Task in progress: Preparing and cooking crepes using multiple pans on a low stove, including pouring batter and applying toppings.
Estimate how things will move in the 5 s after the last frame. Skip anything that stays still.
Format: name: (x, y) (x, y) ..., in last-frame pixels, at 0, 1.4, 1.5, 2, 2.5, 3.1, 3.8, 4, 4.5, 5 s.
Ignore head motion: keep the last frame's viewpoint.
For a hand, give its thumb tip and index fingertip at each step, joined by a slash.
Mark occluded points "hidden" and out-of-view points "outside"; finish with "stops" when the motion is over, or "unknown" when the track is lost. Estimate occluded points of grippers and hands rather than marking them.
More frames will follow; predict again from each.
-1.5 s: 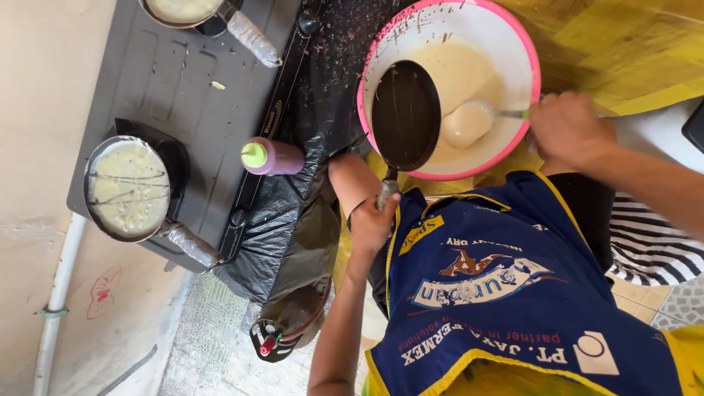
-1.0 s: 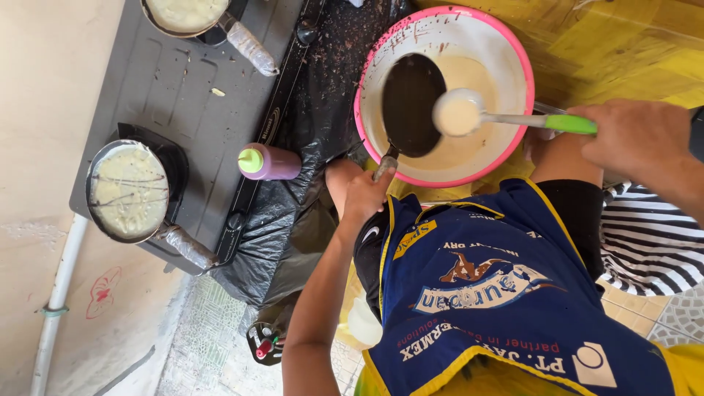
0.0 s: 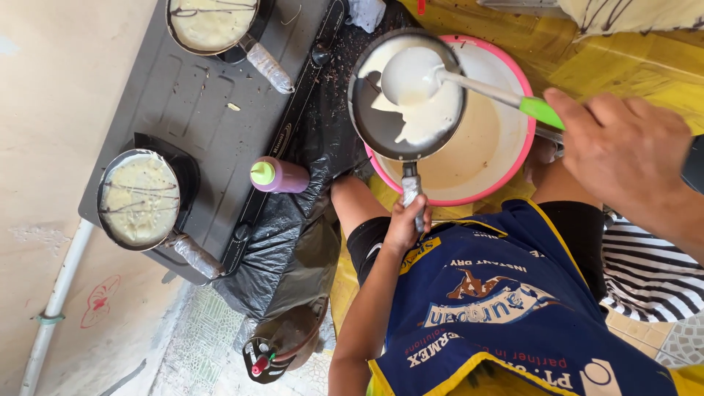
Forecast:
small black frying pan with wrapped handle: (406, 97) (512, 91) (518, 90) (524, 74) (502, 87) (413, 95) (474, 74) (478, 74) (488, 84) (449, 108)
metal ladle with green handle: (497, 95) (572, 78) (571, 68) (597, 88) (570, 98) (516, 146) (475, 186) (475, 185) (488, 182) (492, 185)
left hand: (422, 197)/(424, 196) (480, 212)/(476, 207) (481, 212)/(477, 206) (467, 199)/(464, 193) (450, 189)/(448, 190) (384, 196)/(381, 201) (385, 177)/(363, 189) (387, 177)/(363, 187) (395, 179)/(379, 180) (408, 192)/(392, 197)
right hand: (579, 119)/(556, 85) (661, 118)/(643, 83) (655, 117)/(643, 77) (687, 148)/(678, 103) (628, 149)/(645, 115) (548, 174)/(551, 164) (493, 202)/(492, 195) (493, 200)/(489, 191) (498, 200)/(502, 184) (447, 203)/(441, 190)

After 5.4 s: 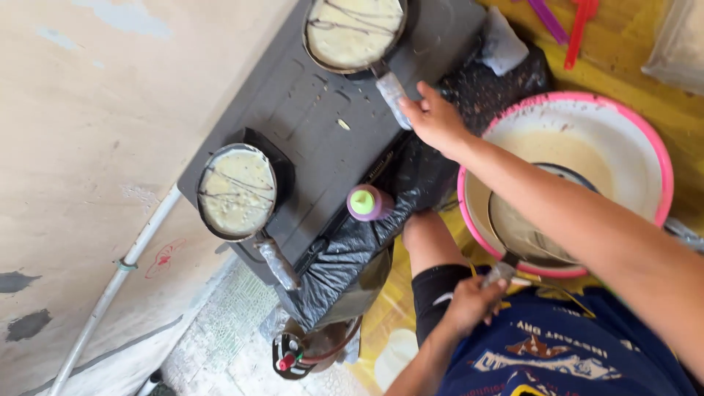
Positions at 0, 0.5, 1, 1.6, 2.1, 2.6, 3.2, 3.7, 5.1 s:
small black frying pan with wrapped handle: (533, 229) (350, 34) (386, 17) (382, 62) stops
small black frying pan with wrapped handle: (354, 29) outside (615, 164) outside (565, 37) (241, 250) (366, 182) (594, 228) (364, 179)
purple squeeze bottle with green cap: (370, 202) (370, 202) (370, 202) (370, 202) (370, 202) (370, 202) (517, 174) (681, 239) hidden
left hand: (502, 282)/(500, 294) (378, 103)/(391, 117) (328, 83)/(367, 91) (380, 186)/(432, 203) (619, 265)/(584, 212) (350, 335)/(348, 323) (404, 293)/(404, 292) (540, 298)/(526, 305) (422, 317)/(415, 304)
right hand: (406, 105)/(423, 90) (540, 60)/(500, 72) (677, 282)/(631, 262) outside (641, 196)/(595, 213) (391, 224)/(414, 168) (504, 183)/(513, 149) (626, 236)/(670, 221) (441, 205)/(434, 170)

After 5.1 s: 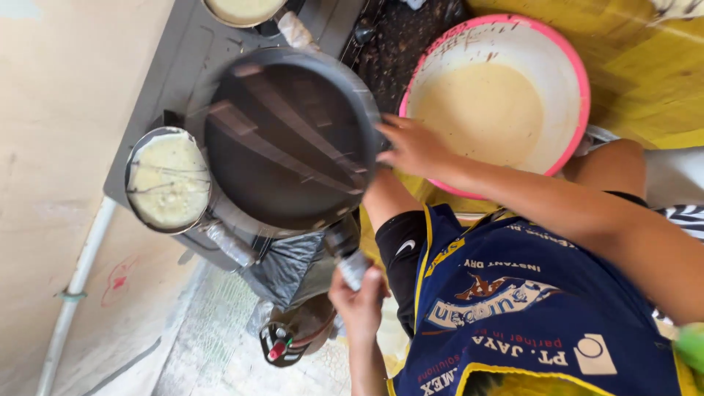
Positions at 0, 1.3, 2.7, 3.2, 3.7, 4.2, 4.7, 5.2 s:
small black frying pan with wrapped handle: (288, 140) (468, 102) (529, 115) (558, 92) (558, 79) (488, 89) (504, 92) (503, 96)
metal ladle with green handle: hidden (564, 122) (591, 101) (670, 80) (629, 123) (576, 143) (528, 175) (530, 179)
left hand: (376, 271)/(369, 260) (426, 164)/(425, 183) (483, 154)/(474, 180) (491, 201)/(485, 208) (495, 192)/(491, 201) (434, 177)/(419, 183) (430, 182)/(420, 186) (435, 189)/(424, 193)
right hand: (384, 158)/(370, 123) (635, 152)/(630, 119) (663, 139)/(668, 106) outside outside (616, 177)/(614, 155) (553, 194)/(543, 181) (550, 198)/(558, 181)

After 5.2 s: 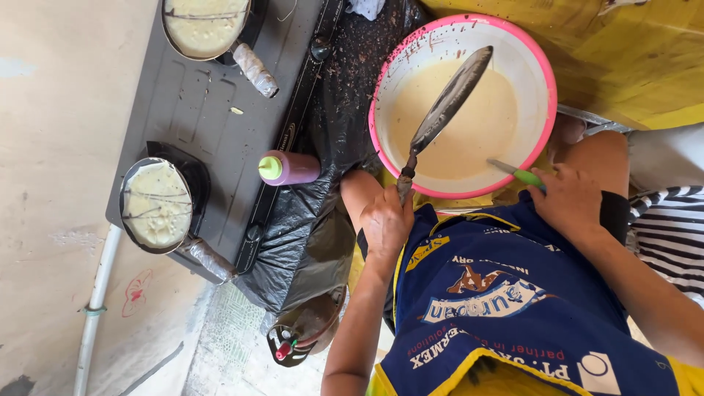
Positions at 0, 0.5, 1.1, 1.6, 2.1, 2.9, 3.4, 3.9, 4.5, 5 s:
small black frying pan with wrapped handle: (451, 101) (456, 102) (435, 98) (438, 122) (420, 135) (196, 129) (161, 204) stops
small black frying pan with wrapped handle: (156, 206) (156, 206) (156, 206) (156, 206) (156, 206) (59, 237) (406, 88) outside outside (177, 241)
left hand: (407, 193)/(396, 198) (411, 196)/(400, 199) (414, 196)/(402, 196) (428, 197)/(430, 208) (440, 196)/(445, 207) (252, 206)/(262, 204) (205, 240)/(214, 240) (267, 271)/(228, 283) (449, 188)/(418, 159) (312, 283)/(311, 290)
right hand: (532, 188)/(540, 170) (513, 79)/(516, 70) (650, 126)/(662, 118) unknown

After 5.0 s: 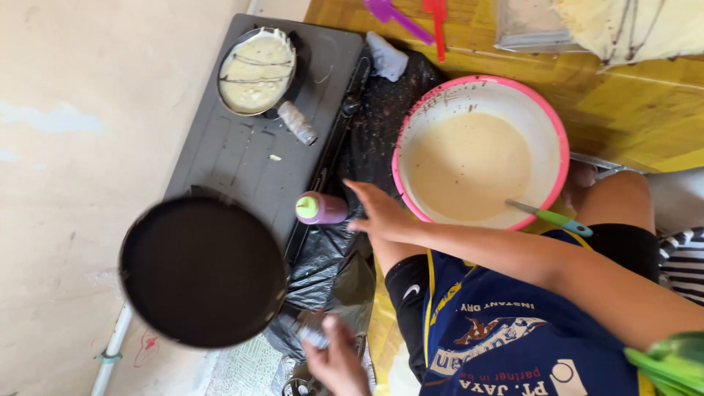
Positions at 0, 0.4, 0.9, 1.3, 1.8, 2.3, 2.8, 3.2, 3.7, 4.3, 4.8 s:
small black frying pan with wrapped handle: (204, 272) (265, 245) (497, 176) (505, 177) (392, 154) (227, 218) (428, 156) (427, 153) (437, 143) (429, 140) (465, 128)
metal ladle with green handle: (535, 211) (535, 211) (535, 211) (535, 211) (535, 211) (535, 211) (527, 185) (557, 159) (514, 150) (498, 126) (506, 142)
purple squeeze bottle with green cap: (321, 208) (345, 177) (565, 181) (606, 165) (508, 143) (332, 188) (316, 193) stops
left hand: (330, 319)/(329, 326) (336, 322)/(344, 323) (472, 253)/(465, 272) (479, 250)/(470, 270) (407, 256)/(411, 262) (342, 326)/(338, 314) (427, 240)/(424, 266) (410, 230)/(397, 235) (414, 199)/(419, 220) (422, 226)/(437, 238) (436, 190)/(449, 211)
right hand: (352, 227)/(346, 181) (338, 190)/(338, 164) (534, 202)/(562, 170) (567, 181)/(612, 154) (494, 155)/(511, 116) (326, 215)/(329, 161) (555, 191)/(557, 197) (627, 169)/(616, 155) (589, 158)/(573, 141) (582, 141)/(559, 116) (593, 163)/(574, 132)

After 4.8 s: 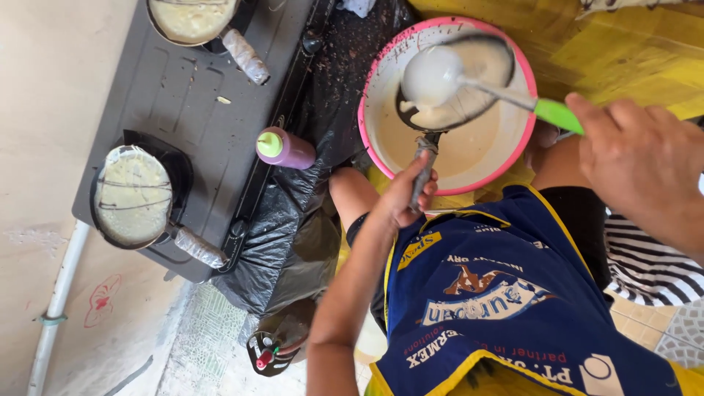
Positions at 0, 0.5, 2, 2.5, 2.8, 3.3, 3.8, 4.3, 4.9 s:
small black frying pan with wrapped handle: (194, 14) (194, 14) (194, 14) (194, 14) (194, 14) (194, 14) (194, 14) (181, 6) outside
small black frying pan with wrapped handle: (456, 84) (486, 115) (446, 100) (480, 104) (474, 104) (463, 112) (445, 110) (433, 116) (188, 6)
metal ladle with green handle: (513, 98) (550, 87) (568, 78) (506, 166) (502, 174) stops
left hand: (421, 152)/(432, 176) (443, 186)/(436, 208) (419, 186)/(414, 194) (414, 183)/(390, 200) (412, 184)/(388, 200) (410, 186)/(394, 199) (406, 194)/(393, 200) (414, 207)/(424, 222) (239, 58)/(263, 67)
right hand: (593, 127)/(579, 92) (609, 133)/(607, 95) (610, 132)/(617, 93) (528, 181)/(521, 183) (520, 188)/(505, 175) (571, 189)/(577, 178) (573, 122)/(571, 99) (236, 49)/(241, 84) (560, 89)/(520, 71)

